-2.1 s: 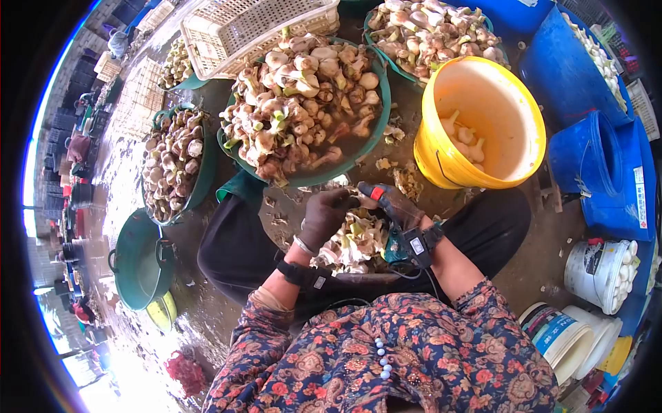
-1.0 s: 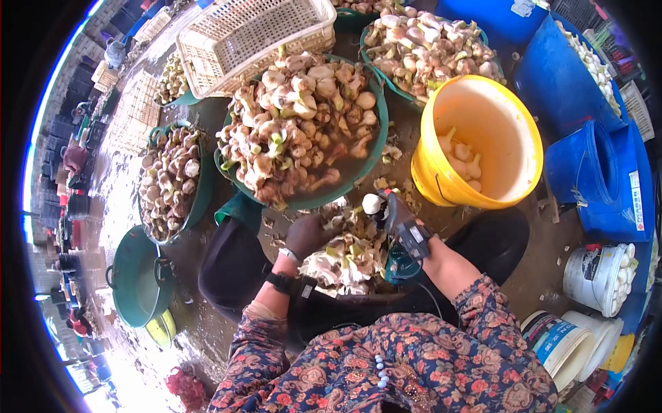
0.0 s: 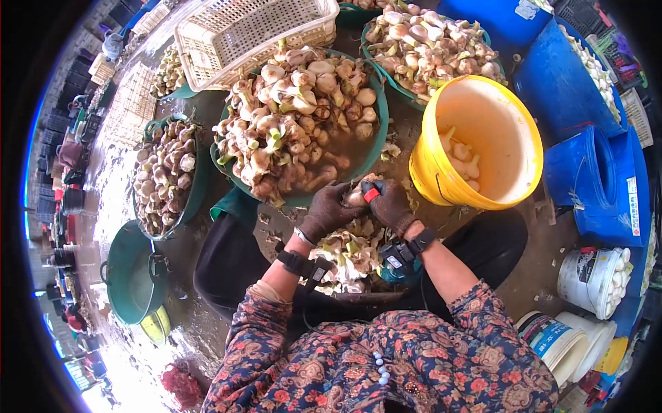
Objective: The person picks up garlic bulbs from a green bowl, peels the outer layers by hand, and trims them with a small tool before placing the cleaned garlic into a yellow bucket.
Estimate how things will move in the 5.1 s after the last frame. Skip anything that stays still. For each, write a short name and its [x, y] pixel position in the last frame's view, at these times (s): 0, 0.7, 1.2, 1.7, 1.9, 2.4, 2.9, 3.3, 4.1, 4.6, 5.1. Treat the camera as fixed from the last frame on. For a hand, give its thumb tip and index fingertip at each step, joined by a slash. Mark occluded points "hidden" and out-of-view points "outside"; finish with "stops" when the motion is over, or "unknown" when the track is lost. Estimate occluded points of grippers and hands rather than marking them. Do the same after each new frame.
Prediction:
small dark trimming tool with red band: [370, 194] [384, 209] [375, 210] [382, 227] [380, 219] [366, 228] [374, 224] [367, 226] [377, 211] stops
garlic bulb: [357, 195] [369, 217] [369, 224] [358, 226] [356, 217] [354, 231] [351, 227] [358, 235] [359, 223] [361, 227] [357, 222]
left hand: [366, 209]/[356, 191] [364, 229]/[368, 200] [355, 231]/[356, 227] [345, 221]/[348, 222] [360, 227]/[349, 210] [362, 242]/[356, 225] [354, 243]/[354, 225] [356, 243]/[349, 237] [329, 241]/[336, 232] [354, 228]/[350, 222] [356, 231]/[347, 221]
right hand: [363, 182]/[368, 191] [374, 204]/[364, 217] [371, 217]/[365, 214] [366, 228]/[360, 215] [366, 219]/[360, 223] [353, 227]/[359, 224] [362, 214]/[353, 228] [357, 218]/[361, 235] [368, 205]/[369, 208] [362, 209]/[364, 214] [362, 205]/[371, 215]

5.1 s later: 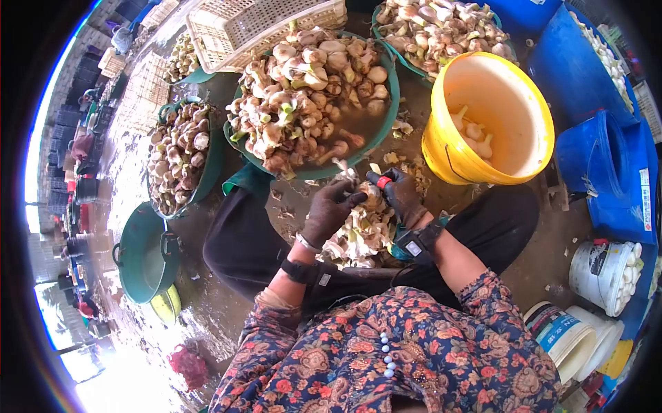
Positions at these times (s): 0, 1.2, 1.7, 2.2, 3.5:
small dark trimming tool with red band: [383, 182] [403, 175] [390, 187] [360, 58] [378, 196]
garlic bulb: [366, 191] [387, 177] [373, 191] [306, 39] hidden
left hand: [364, 199]/[355, 190] [362, 231]/[359, 221] [346, 187]/[345, 180] [355, 148]/[342, 143] [363, 209]/[355, 190]
right hand: [371, 174]/[380, 185] [393, 174]/[382, 183] [377, 196]/[370, 195] [352, 59]/[333, 71] [368, 188]/[371, 199]

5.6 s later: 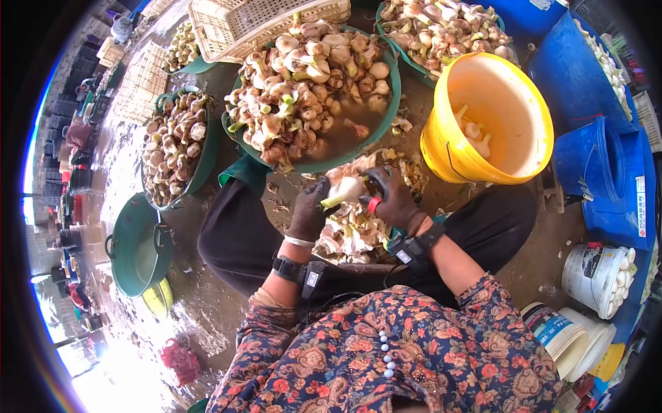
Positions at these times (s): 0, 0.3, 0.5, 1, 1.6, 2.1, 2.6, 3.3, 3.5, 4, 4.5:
small dark trimming tool with red band: [372, 204] [376, 192] [403, 172] [389, 183] [405, 169] [393, 175] [391, 176] [386, 181] [391, 164] [380, 174] [385, 176]
garlic bulb: [349, 190] [350, 189] [372, 174] [364, 180] [374, 179] [372, 193] [373, 194] [497, 85] [466, 107] hidden hidden
garlic bulb: [359, 130] [359, 130] [359, 130] [359, 130] [359, 130] [359, 130] [359, 130] [359, 130] [363, 122] [363, 174] [368, 183]
left hand: [339, 197]/[335, 180] [327, 194]/[320, 177] [316, 195]/[318, 192] [353, 183]/[352, 177] [340, 217]/[334, 215] [362, 207]/[360, 203] [363, 197]/[361, 192] [365, 133]/[353, 134] [373, 131]/[363, 129] [368, 187]/[360, 161] [365, 191]/[343, 154]
right hand: [362, 202]/[355, 179] [365, 189]/[363, 182] [391, 163]/[383, 170] [373, 176]/[375, 174] [393, 161]/[385, 174] [388, 162]/[380, 174] [381, 163]/[377, 177] [388, 170]/[391, 175] [380, 157]/[387, 168] [375, 164]/[378, 172] [377, 169]/[359, 174]

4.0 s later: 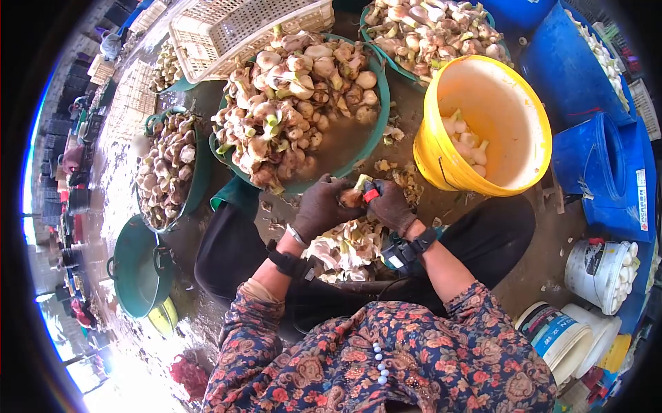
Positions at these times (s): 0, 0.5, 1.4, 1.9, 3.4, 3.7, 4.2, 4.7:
small dark trimming tool with red band: [370, 194] [376, 198] [359, 226] [386, 192] [372, 196] [370, 190] [365, 199] [386, 195]
garlic bulb: [353, 196] [357, 207] [336, 212] [364, 197] hidden hidden hidden hidden
garlic bulb: hidden hidden hidden hidden hidden [314, 128] [347, 206] [361, 205]
left hand: [358, 210]/[349, 183] [355, 216]/[329, 179] [321, 209]/[328, 205] [312, 229]/[317, 229] [306, 124]/[296, 99] [330, 141]/[306, 118] [360, 224]/[339, 192] [361, 223]/[341, 189]
right hand: [364, 184]/[368, 191] [366, 191]/[349, 197] [346, 228]/[337, 200] [378, 185]/[367, 194] [363, 186]/[357, 202] [364, 177]/[344, 195] [357, 190]/[361, 193] [377, 181]/[354, 196]

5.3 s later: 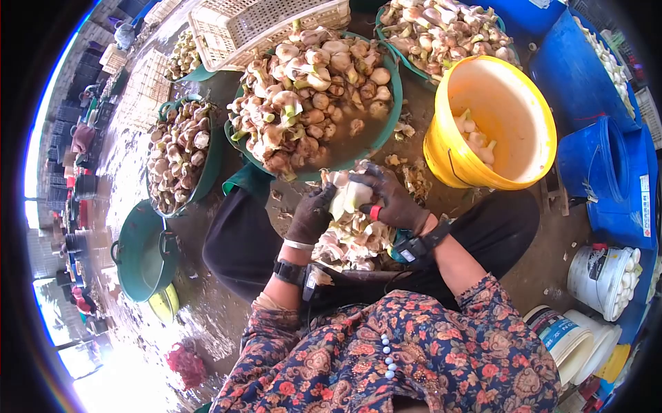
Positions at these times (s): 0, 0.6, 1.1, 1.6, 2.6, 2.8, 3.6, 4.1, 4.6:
small dark trimming tool with red band: [374, 212] [406, 173] [382, 191] [382, 187] [429, 153] [387, 176] [381, 184] [383, 188] [379, 189]
garlic bulb: [355, 193] [381, 182] [375, 204] [375, 200] [512, 88] [489, 112] hidden hidden hidden
garlic bulb: hidden hidden hidden hidden hidden hidden [361, 186] [349, 186] [366, 199]
left hand: [335, 199]/[342, 187] [328, 236]/[332, 218] [362, 210]/[360, 201] [361, 206]/[358, 197] [299, 130]/[275, 114] [298, 100]/[280, 84] [377, 203]/[363, 167] [362, 200]/[355, 177] [363, 204]/[361, 188]
right hand: [365, 201]/[353, 178] [395, 163]/[384, 168] [369, 183]/[373, 180] [370, 178]/[373, 174] [432, 135]/[388, 145] [381, 161]/[365, 175] [373, 175]/[377, 180] [371, 180]/[364, 184] [364, 190]/[365, 191]

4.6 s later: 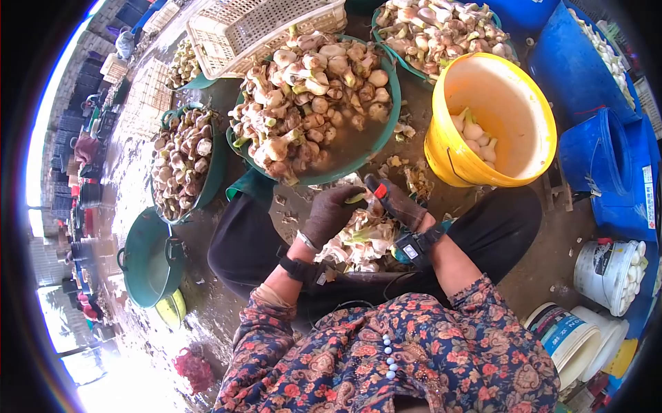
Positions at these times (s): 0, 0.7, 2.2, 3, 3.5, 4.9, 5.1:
small dark trimming tool with red band: [380, 191] [376, 190] [379, 176] [391, 180] [384, 202] [396, 169] [369, 177]
garlic bulb: [367, 201] [354, 197] [498, 108] hidden hidden hidden hidden
garlic bulb: hidden hidden [311, 146] [363, 182] [353, 192] [508, 116] hidden
garlic bulb: hidden hidden hidden hidden hidden [288, 133] [337, 177]
left hand: [363, 206]/[361, 190] [328, 206]/[333, 183] [323, 165]/[307, 137] [372, 208]/[358, 173] [340, 193]/[338, 175] [297, 139]/[291, 131] [333, 171]/[330, 160]
right hand: [365, 192]/[365, 193] [366, 185]/[365, 183] [367, 168]/[368, 169] [383, 170]/[359, 188] [364, 204]/[355, 171] [392, 151]/[365, 168] [368, 168]/[347, 177]

